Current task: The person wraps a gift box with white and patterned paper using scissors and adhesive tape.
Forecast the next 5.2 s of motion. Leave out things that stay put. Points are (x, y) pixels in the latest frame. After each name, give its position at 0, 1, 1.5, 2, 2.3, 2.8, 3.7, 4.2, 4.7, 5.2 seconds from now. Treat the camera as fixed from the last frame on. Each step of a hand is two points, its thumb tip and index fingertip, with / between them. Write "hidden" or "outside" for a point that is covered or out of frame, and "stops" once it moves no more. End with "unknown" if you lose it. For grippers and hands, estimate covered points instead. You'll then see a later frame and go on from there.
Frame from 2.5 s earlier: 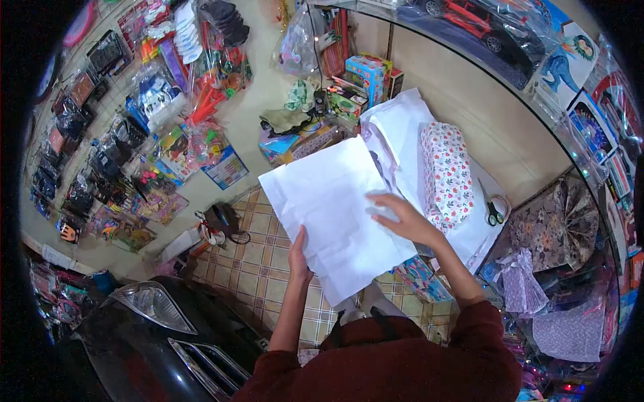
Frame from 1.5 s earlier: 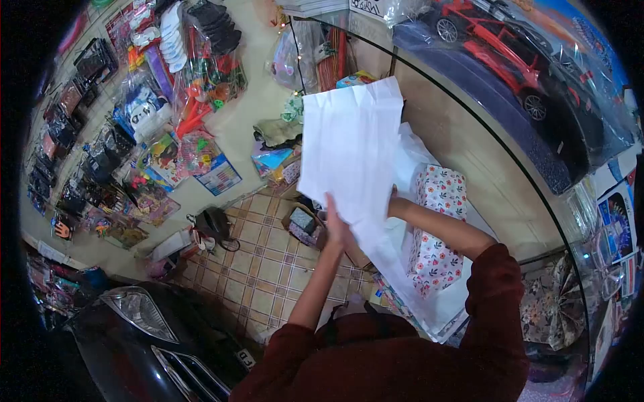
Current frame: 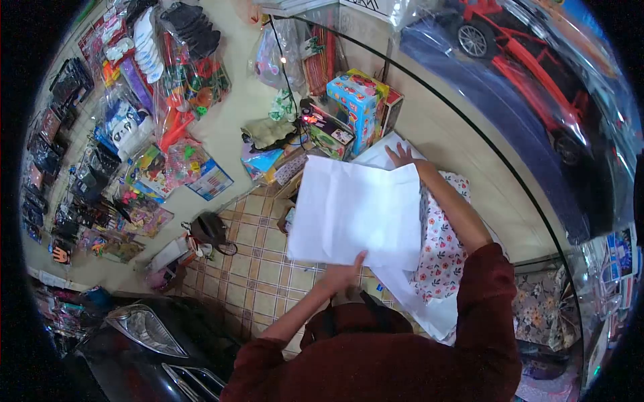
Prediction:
small white paper sheet: (355, 214) (298, 262) (324, 262) (364, 235) (374, 232) (359, 239) (359, 241) (378, 224) hidden hidden
large white-backed pink wrapping paper: (408, 281) (403, 232) (430, 256) (448, 252) (432, 261) (412, 235) (408, 238) (423, 250) (408, 241) (397, 245)
left hand: (366, 252)/(353, 246) (267, 289)/(266, 275) (289, 290)/(284, 274) (317, 258)/(314, 248) (345, 251)/(340, 236) (346, 237)/(333, 226) (367, 265)/(365, 263) (378, 252)/(372, 241) (403, 255)/(399, 240) (332, 221)/(336, 219)
right hand: (386, 177)/(386, 151) (383, 281)/(386, 260) (413, 276)/(426, 248) (442, 276)/(443, 252) (414, 279)/(425, 255) (385, 250)/(390, 236) (409, 263)/(402, 241) (431, 263)/(424, 241) (404, 273)/(397, 254) (364, 171)/(368, 152)

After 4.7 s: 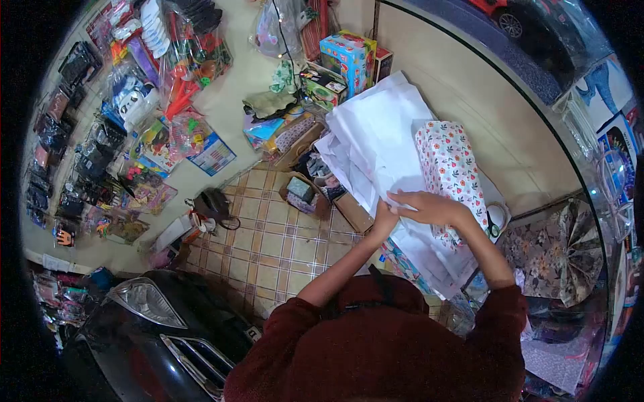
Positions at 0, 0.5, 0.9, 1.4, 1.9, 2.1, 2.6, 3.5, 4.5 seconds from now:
large white-backed pink wrapping paper: (402, 181) (392, 185) (396, 163) (394, 159) stops
left hand: (400, 200)/(395, 185) (327, 164)/(332, 166) (325, 154)/(328, 152) (346, 139)/(334, 137) (342, 142)/(316, 120) (346, 138)/(332, 111) (338, 125)/(332, 126) (336, 144)/(324, 137) (359, 169)/(346, 163)
right hand: (399, 208)/(392, 191) (357, 116)/(360, 99) (341, 140)/(347, 120) (345, 136)/(347, 117) (357, 133)/(355, 118) stops

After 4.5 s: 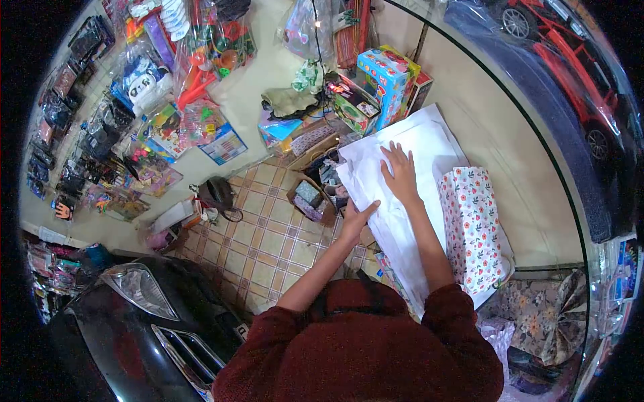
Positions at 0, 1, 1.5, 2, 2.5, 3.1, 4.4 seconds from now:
left hand: (378, 203)/(365, 191) (377, 208)/(371, 198) (372, 202)/(370, 200) (372, 206)/(365, 193) (370, 195)/(360, 186) (366, 189)/(357, 182) (362, 184)/(354, 179)
right hand: (383, 163)/(383, 148) (382, 163)/(382, 147) (381, 164)/(383, 147) (358, 151)/(358, 140) (349, 150)/(356, 145) (345, 160)/(351, 157) (399, 153)/(415, 135)

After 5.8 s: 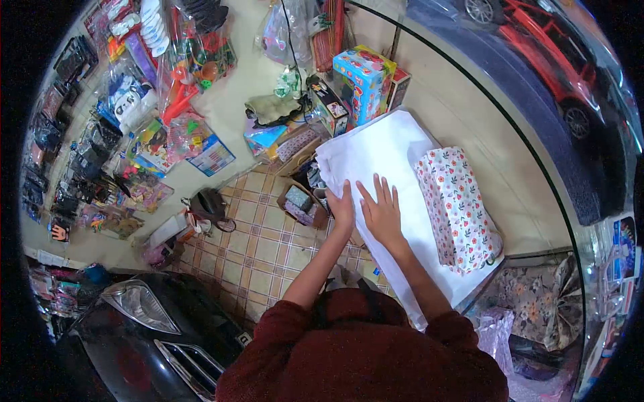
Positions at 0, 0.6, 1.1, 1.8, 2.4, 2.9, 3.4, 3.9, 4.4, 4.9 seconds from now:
left hand: (347, 181)/(339, 177) (347, 182)/(339, 178) (322, 164)/(329, 177) (363, 216)/(360, 208) (409, 218)/(414, 197) (391, 200)/(391, 174) (364, 172)/(363, 148) (389, 159)/(387, 135) stops
right hand: (364, 202)/(361, 182) (395, 253)/(391, 235) (398, 259)/(394, 241) (396, 254)/(393, 235) (403, 234)/(411, 214) (408, 252)/(416, 230) (410, 249)/(416, 227) (390, 139)/(388, 125) (391, 129)/(394, 115) (379, 175)/(389, 156)

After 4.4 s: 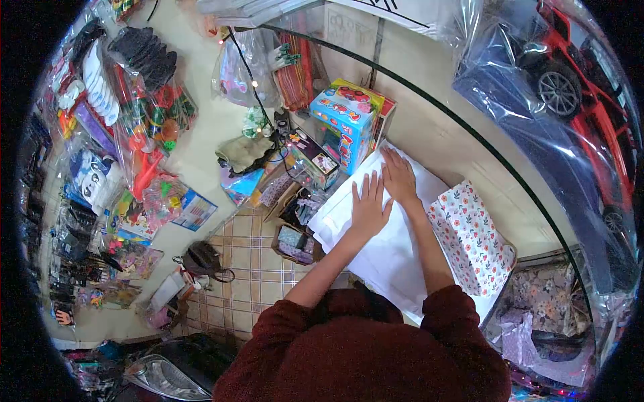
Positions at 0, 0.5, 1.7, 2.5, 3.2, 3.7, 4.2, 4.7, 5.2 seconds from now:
gift box in floral paper: (471, 237) (471, 237) (492, 268) (430, 243) (432, 255) (427, 242) (424, 240) (430, 250) (427, 243)
left hand: (391, 201)/(380, 177) (388, 201)/(379, 176) (446, 284)/(439, 265) (434, 290)/(429, 285) (434, 324)/(434, 317) (419, 288)/(418, 290) (413, 287)/(400, 283) (420, 287)/(428, 253) (420, 289)/(428, 255)
right hand: (385, 166)/(384, 150) (384, 224)/(390, 201) (492, 309)/(500, 282) (431, 270)/(438, 217) (455, 271)/(457, 243) (438, 287)/(433, 284) (434, 285)/(449, 267) (433, 288)/(434, 262) (430, 280)/(432, 279)

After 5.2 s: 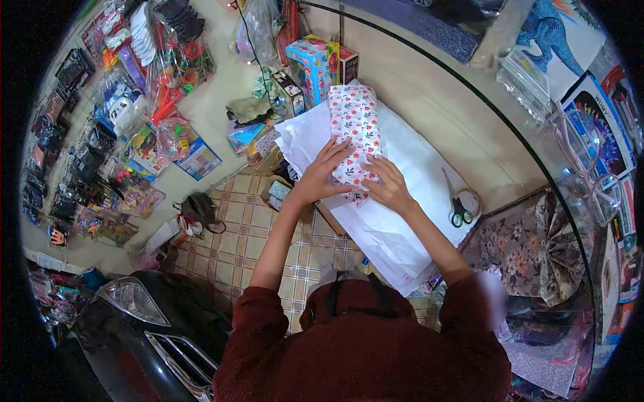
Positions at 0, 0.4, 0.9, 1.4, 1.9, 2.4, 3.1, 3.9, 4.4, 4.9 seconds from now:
left hand: (352, 190)/(356, 148) (352, 189)/(355, 149) (351, 187)/(355, 150) (351, 183)/(354, 152) (344, 182)/(354, 153) (342, 182)/(354, 163) (341, 183)/(348, 168) (332, 180)/(339, 170) stops
right hand: (366, 188)/(365, 182) (359, 188)/(364, 184) (359, 187)/(360, 182) (362, 179)/(364, 154) (363, 181)/(356, 151) (377, 181)/(365, 166) (351, 181)/(351, 171) (349, 179)/(347, 171) (347, 182)/(346, 171) (343, 185)/(345, 168)

